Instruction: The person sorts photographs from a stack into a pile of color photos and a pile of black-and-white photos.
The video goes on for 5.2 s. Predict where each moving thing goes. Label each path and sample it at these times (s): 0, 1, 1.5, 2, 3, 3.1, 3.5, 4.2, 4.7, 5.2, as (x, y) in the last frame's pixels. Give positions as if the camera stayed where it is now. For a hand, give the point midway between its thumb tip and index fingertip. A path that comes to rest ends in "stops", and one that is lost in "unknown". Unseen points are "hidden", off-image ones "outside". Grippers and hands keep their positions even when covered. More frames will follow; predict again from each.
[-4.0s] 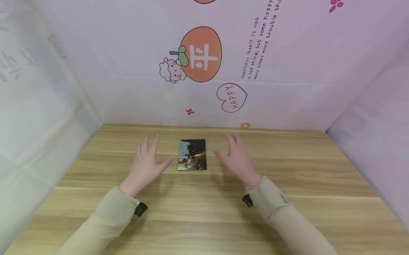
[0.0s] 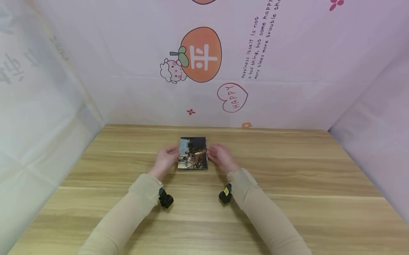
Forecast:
color outdoor photograph: (193, 152) (195, 156) (209, 158) (229, 162) (238, 164) stops
left hand: (183, 150) (186, 154) (200, 158) (219, 161) (229, 163) (229, 163) (230, 165) (231, 163) (229, 161) (219, 158)
right hand: (214, 145) (212, 149) (226, 151) (246, 154) (252, 159) (253, 159) (253, 160) (254, 158) (252, 154) (244, 154)

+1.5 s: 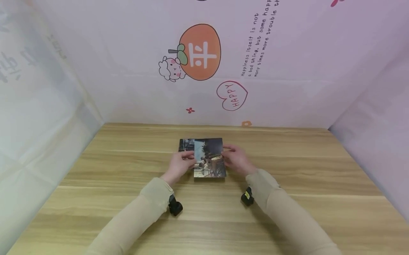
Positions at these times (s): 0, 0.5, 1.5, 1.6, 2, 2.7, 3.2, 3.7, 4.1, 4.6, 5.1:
color outdoor photograph: (209, 157) (229, 161) (238, 163) stops
left hand: (200, 157) (219, 160) (228, 162) (229, 162) (229, 164) (231, 162) (229, 160) (219, 157) (209, 157) (194, 153) (184, 153)
right hand: (226, 150) (245, 153) (252, 158) (252, 158) (253, 159) (254, 157) (252, 153) (243, 153) (234, 153) (222, 151) (215, 149)

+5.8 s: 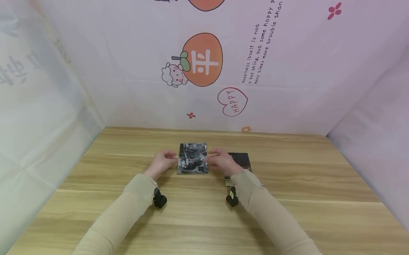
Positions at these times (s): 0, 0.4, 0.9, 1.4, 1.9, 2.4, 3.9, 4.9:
black-and-white street scene photograph: (193, 158) (193, 158) (193, 159) (192, 158) (194, 158) (193, 160) (156, 172) (152, 177)
left hand: (181, 158) (180, 157) (181, 158) (180, 158) (184, 158) (183, 160) (147, 170) (143, 173)
right hand: (210, 156) (209, 156) (209, 156) (209, 156) (211, 154) (210, 156) (174, 167) (172, 173)

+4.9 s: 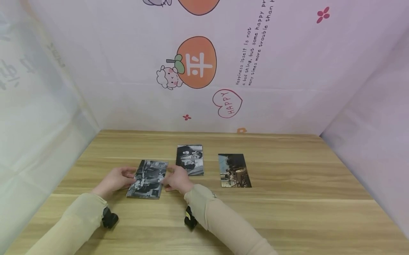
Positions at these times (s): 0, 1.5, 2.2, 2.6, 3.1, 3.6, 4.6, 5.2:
left hand: (139, 176) (148, 174) (166, 168) (174, 164) (180, 161) stops
right hand: (168, 175) (175, 171) (192, 165) (200, 160) (205, 156) stops

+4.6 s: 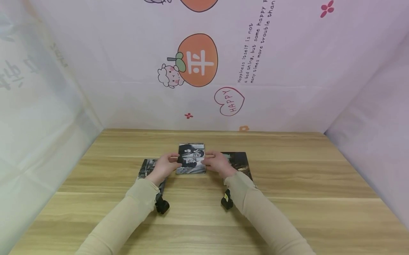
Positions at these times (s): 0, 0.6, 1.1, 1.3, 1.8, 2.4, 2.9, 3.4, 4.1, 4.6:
black-and-white photograph of people in striped clothing: (191, 158) (191, 158) (189, 158) (187, 160) (175, 165) (157, 170) (152, 174) stops
left hand: (184, 159) (184, 159) (179, 157) (177, 159) (166, 164) (149, 171) (145, 174) (145, 176) (142, 177) (143, 173)
right hand: (208, 157) (209, 155) (206, 157) (204, 157) (193, 162) (176, 167) (172, 172) stops

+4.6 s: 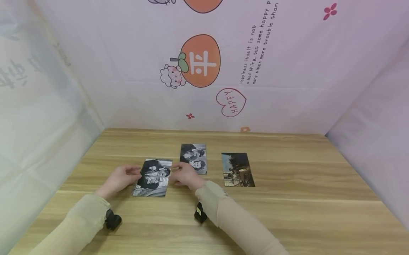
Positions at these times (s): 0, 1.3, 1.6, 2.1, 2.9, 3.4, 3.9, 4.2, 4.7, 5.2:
left hand: (145, 173) (174, 164) (182, 162) (186, 160) stops
right hand: (174, 173) (200, 164) (205, 162) (211, 159) (212, 156) (211, 157) (211, 157) (211, 156) (213, 156) (210, 160)

